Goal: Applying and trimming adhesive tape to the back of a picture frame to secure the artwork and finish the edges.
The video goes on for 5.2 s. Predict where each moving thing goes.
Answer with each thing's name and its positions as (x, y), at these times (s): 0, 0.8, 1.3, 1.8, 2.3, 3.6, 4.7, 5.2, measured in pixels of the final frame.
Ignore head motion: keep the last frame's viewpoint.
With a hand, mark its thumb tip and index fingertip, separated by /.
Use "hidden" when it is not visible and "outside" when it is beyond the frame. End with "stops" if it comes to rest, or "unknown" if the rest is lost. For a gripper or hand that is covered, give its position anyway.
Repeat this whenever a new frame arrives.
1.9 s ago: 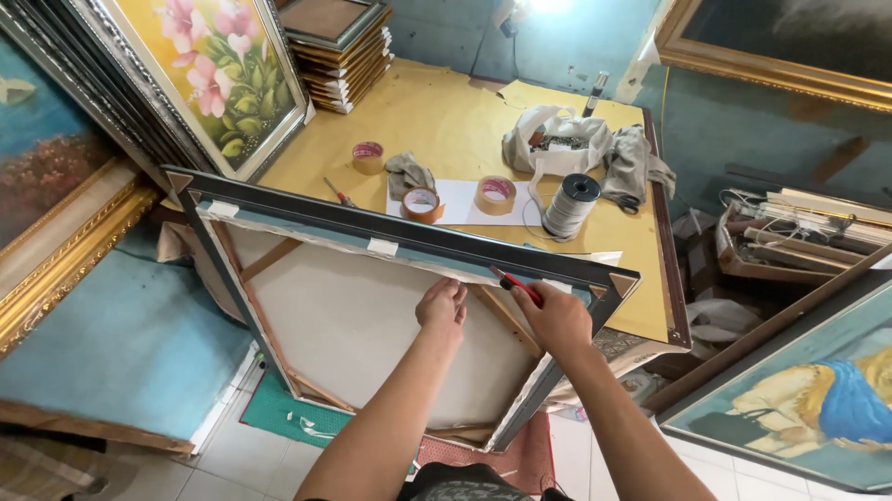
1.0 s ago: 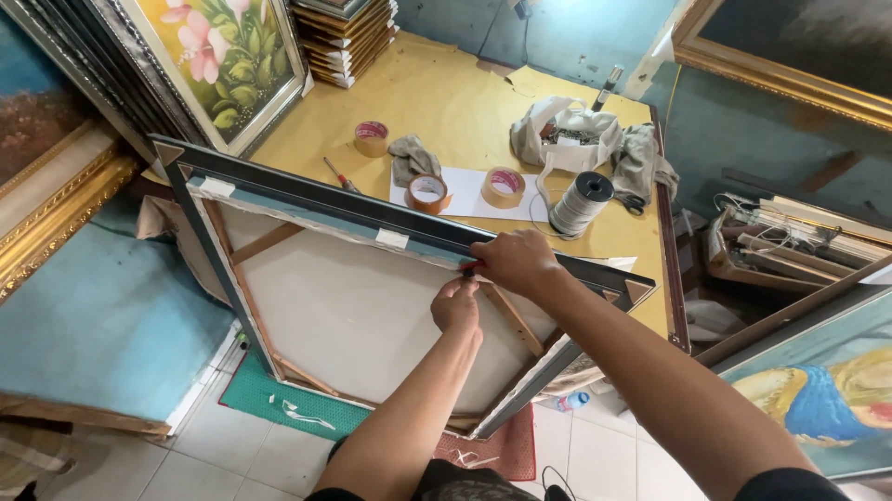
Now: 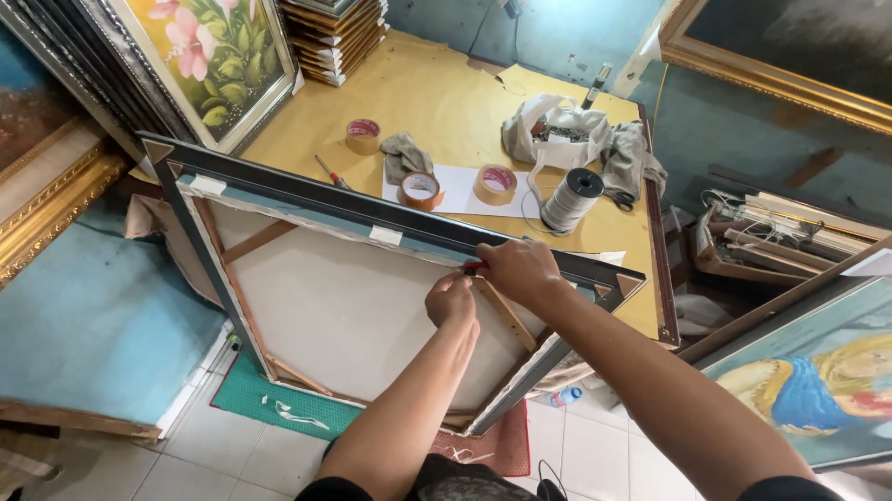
red utility knife: (477, 266) (544, 253) (498, 253) (382, 230) (308, 213) (264, 198) (295, 208) (327, 220)
left hand: (471, 275)/(466, 271) (438, 283)/(430, 280) (391, 275)/(383, 266) (330, 240)/(330, 235) (268, 216)/(272, 216) stops
right hand: (476, 269)/(483, 261) (541, 261)/(549, 257) (503, 262)/(499, 273) (377, 238)/(388, 241) (303, 220)/(318, 215) (268, 202)/(277, 196) (297, 213)/(308, 208) (332, 222)/(339, 215)

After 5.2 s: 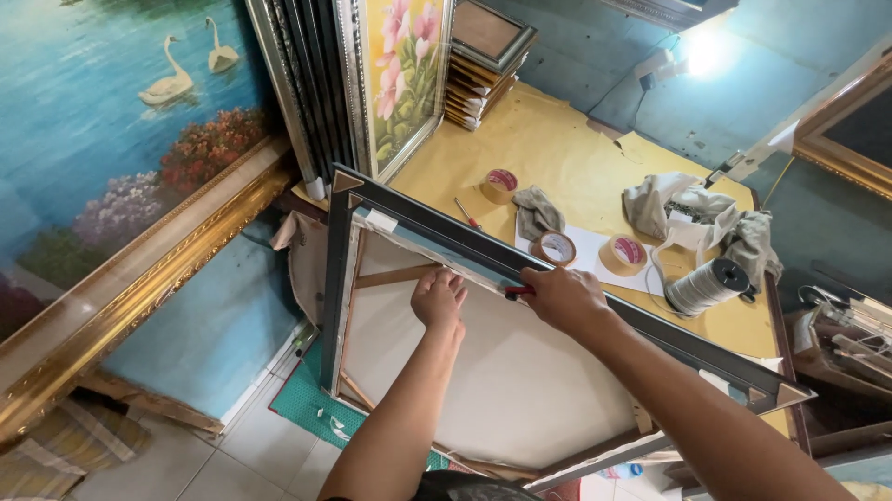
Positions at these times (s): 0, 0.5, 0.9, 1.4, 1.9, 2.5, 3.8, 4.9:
red utility knife: (519, 291) (574, 286) (507, 279) (447, 256) (397, 228) (395, 228) (387, 229) (396, 230)
left hand: (449, 275)/(442, 268) (411, 290)/(399, 285) (387, 262)/(381, 250) (390, 251)/(389, 244) (381, 238)/(377, 238) (385, 240)/(382, 236) stops
right hand: (526, 295)/(528, 288) (570, 296)/(576, 290) (513, 291)/(510, 295) (445, 263)/(452, 264) (400, 231)/(408, 226) (397, 235)/(403, 229) (396, 238)/(402, 232) (402, 241)/(407, 231)

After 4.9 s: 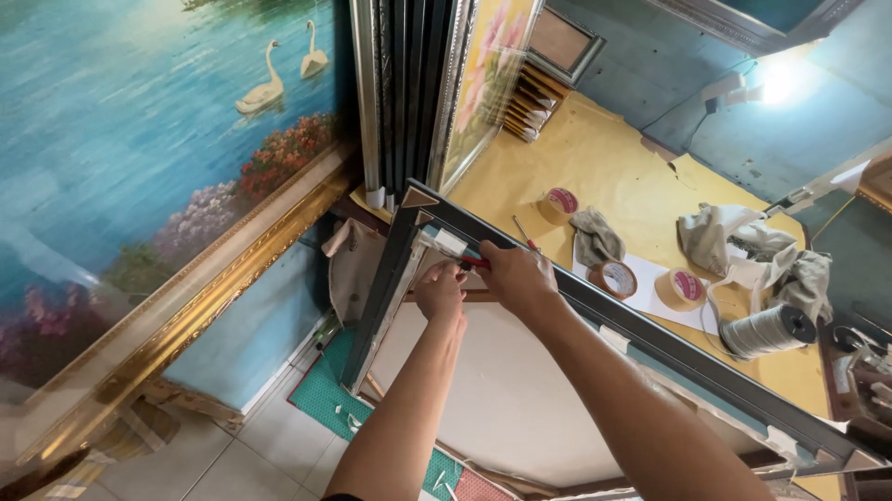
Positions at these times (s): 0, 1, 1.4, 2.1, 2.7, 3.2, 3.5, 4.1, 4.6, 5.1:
red utility knife: (475, 262) (488, 267) (480, 265) (480, 265) (499, 273) (510, 267) (523, 278) (492, 271) stops
left hand: (460, 270)/(458, 263) (470, 274)/(450, 274) (473, 273)/(444, 278) (476, 272)/(448, 281) (479, 273)/(452, 279) (467, 284)/(459, 280) (474, 276)/(467, 276) stops
right hand: (482, 274)/(485, 263) (497, 276)/(499, 268) (487, 276)/(489, 265) (490, 278)/(492, 266) (507, 280)/(510, 270) (515, 278)/(521, 269) (520, 288)/(527, 282) (497, 281)/(502, 274) stops

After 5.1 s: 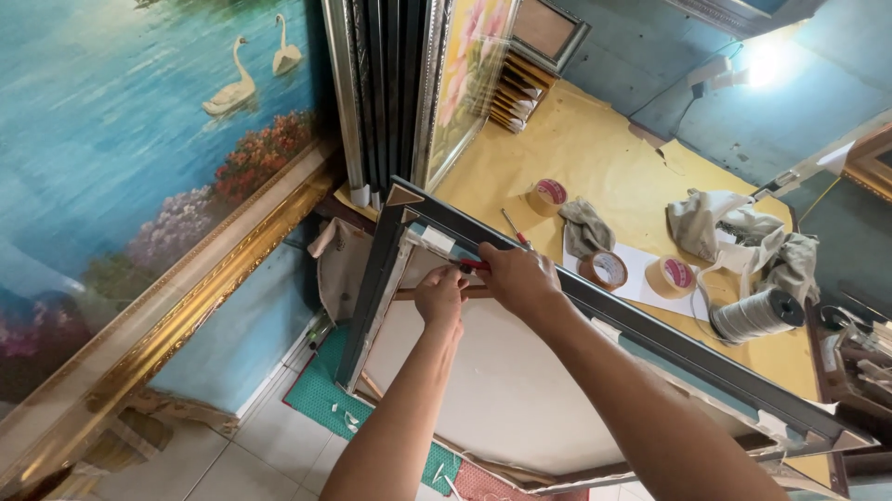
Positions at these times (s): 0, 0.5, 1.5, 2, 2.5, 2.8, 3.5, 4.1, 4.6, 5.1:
red utility knife: (475, 266) (491, 272) (502, 277) (557, 280) (584, 314) (702, 366) outside (793, 386) stops
brown packing tape roll: (604, 270) (604, 270) (604, 270) (604, 270) (604, 270) (604, 270) (604, 270) (604, 270) (634, 274) (774, 309)
left hand: (460, 271)/(461, 267) (462, 274)/(458, 267) (462, 274)/(454, 268) (425, 334)/(416, 317) (471, 284)/(479, 304) (640, 337)/(640, 316) outside (793, 306)/(782, 298) (658, 272)/(630, 270) (786, 331)/(763, 330)
right hand: (485, 276)/(486, 265) (499, 280)/(501, 271) (511, 289)/(516, 281) (548, 287)/(556, 286) (593, 307)/(582, 313) (725, 366)/(703, 366) outside (871, 393)/(859, 387) outside/(889, 355) (800, 316)/(792, 295)

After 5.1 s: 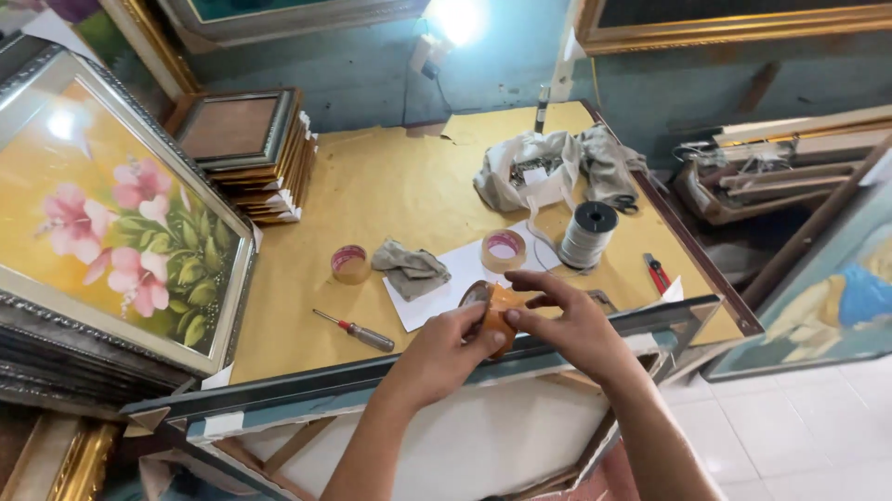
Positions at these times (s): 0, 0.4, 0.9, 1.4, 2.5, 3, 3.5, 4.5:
brown packing tape roll: (488, 315) (510, 372) (483, 388) (528, 376) (527, 377) (526, 376) (522, 380) (536, 366)
left hand: (506, 333)/(501, 334) (525, 403)/(509, 381) (504, 416)/(483, 364) (554, 393)/(529, 358) (554, 386)/(527, 346) (551, 386)/(526, 350) (553, 393)/(525, 362) (563, 377)/(534, 350)
right hand: (503, 314)/(511, 275) (535, 353)/(541, 349) (720, 367)/(720, 376) (712, 342)/(707, 347) (693, 335)/(708, 343) (690, 346)/(695, 346) (727, 360)/(714, 342) (637, 379)/(628, 351)

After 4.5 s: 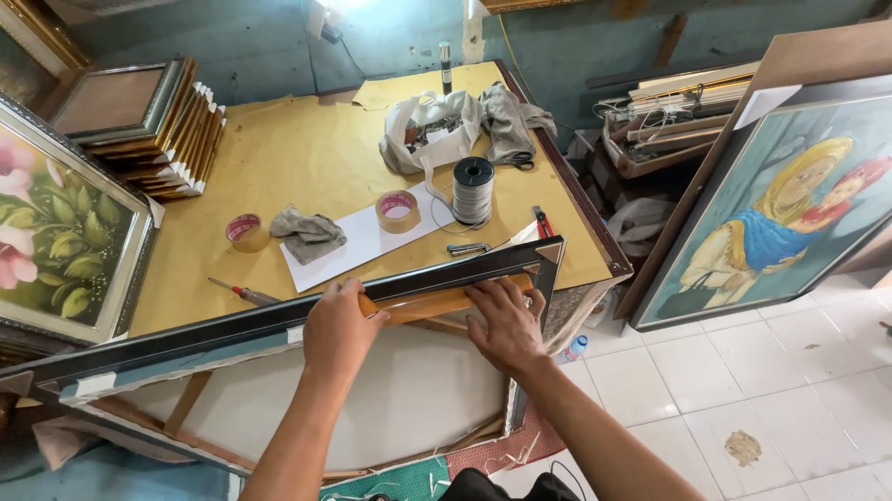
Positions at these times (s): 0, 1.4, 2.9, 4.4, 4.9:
brown packing tape roll: (364, 306) outside outside hidden hidden
left hand: (387, 314)/(361, 292) outside outside unknown
right hand: (475, 315)/(473, 291) (347, 318)/(356, 296) (88, 421)/(83, 389) (570, 204)/(580, 203) (528, 235)/(540, 233)

